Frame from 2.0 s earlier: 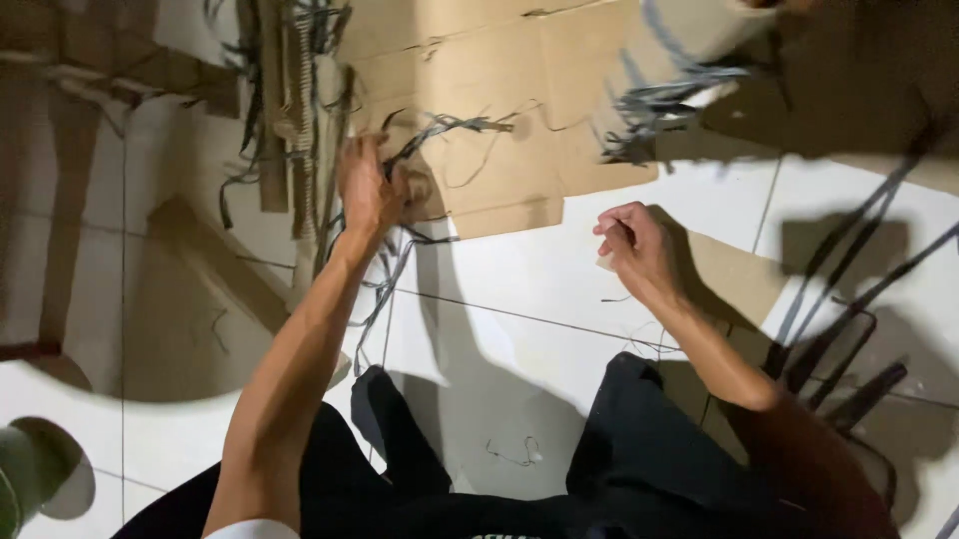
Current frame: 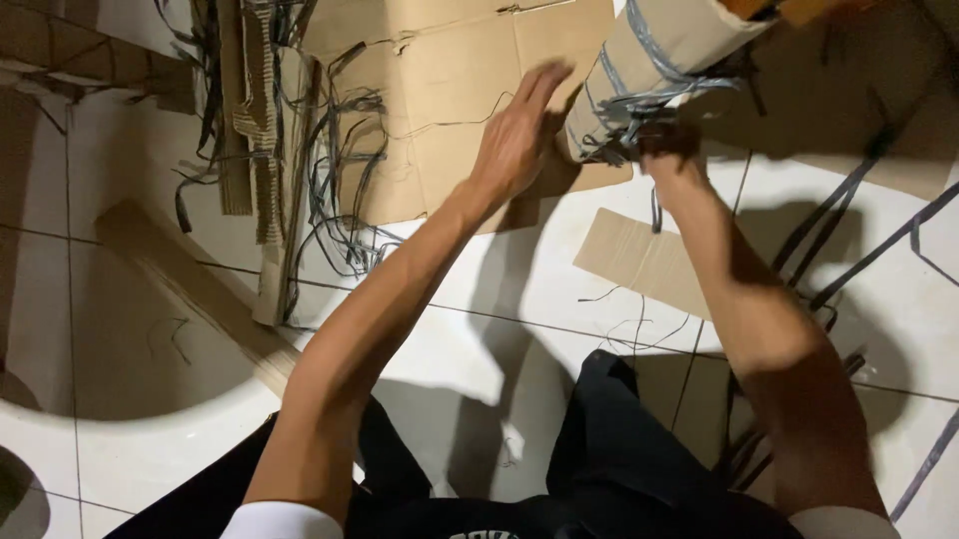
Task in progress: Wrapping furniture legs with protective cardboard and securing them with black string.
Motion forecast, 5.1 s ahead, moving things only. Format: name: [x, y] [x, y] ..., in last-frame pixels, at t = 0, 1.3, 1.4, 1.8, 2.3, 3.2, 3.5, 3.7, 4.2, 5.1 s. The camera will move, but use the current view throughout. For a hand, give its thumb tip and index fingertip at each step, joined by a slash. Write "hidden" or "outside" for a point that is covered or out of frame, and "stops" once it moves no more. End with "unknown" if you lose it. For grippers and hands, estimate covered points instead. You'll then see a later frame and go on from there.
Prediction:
short black tying string: [655, 187] [569, 194] [571, 198] [583, 191] [585, 180] [580, 162] [586, 156] [591, 156] [591, 147] [582, 154]
left hand: [550, 120]/[567, 63] [548, 210]/[559, 195] [550, 221]/[559, 204] [570, 233]/[577, 222] [567, 188]/[578, 172] [544, 151]/[552, 155] [534, 129]/[538, 141] [539, 128]/[545, 142] [574, 131]/[562, 127] [574, 146]/[582, 155]
right hand: [648, 136]/[644, 141] [590, 201]/[592, 193] [589, 201]/[591, 188] [595, 201]/[590, 176] [588, 201]/[586, 190] [616, 177]/[616, 178] [632, 165]/[634, 168] [637, 174]/[647, 166] [603, 158]/[599, 162] [574, 177]/[576, 179]

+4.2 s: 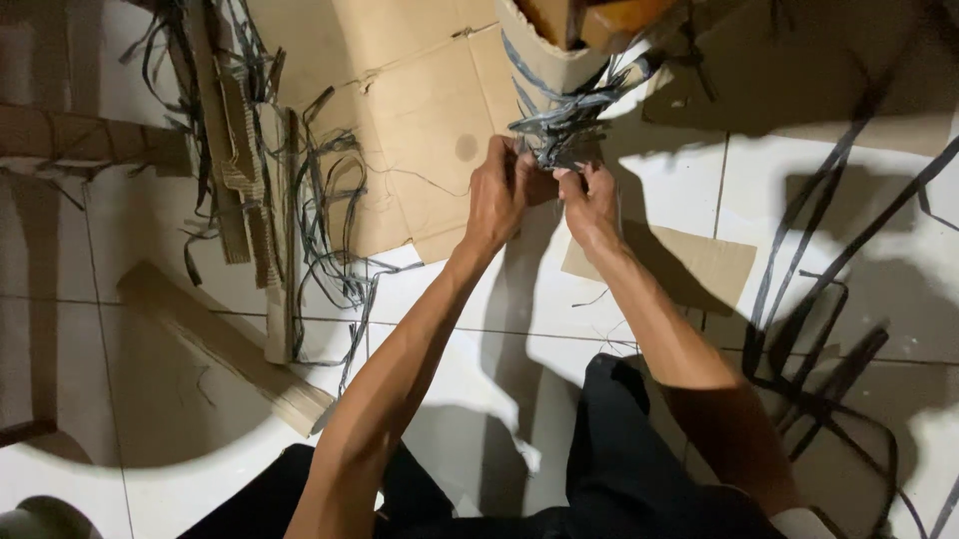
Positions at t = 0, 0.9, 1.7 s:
left hand: [527, 152]/[517, 150] [536, 166]/[545, 172] [531, 171]/[527, 167]
right hand: [562, 172]/[560, 177] [541, 194]/[543, 195] [546, 170]/[541, 177]

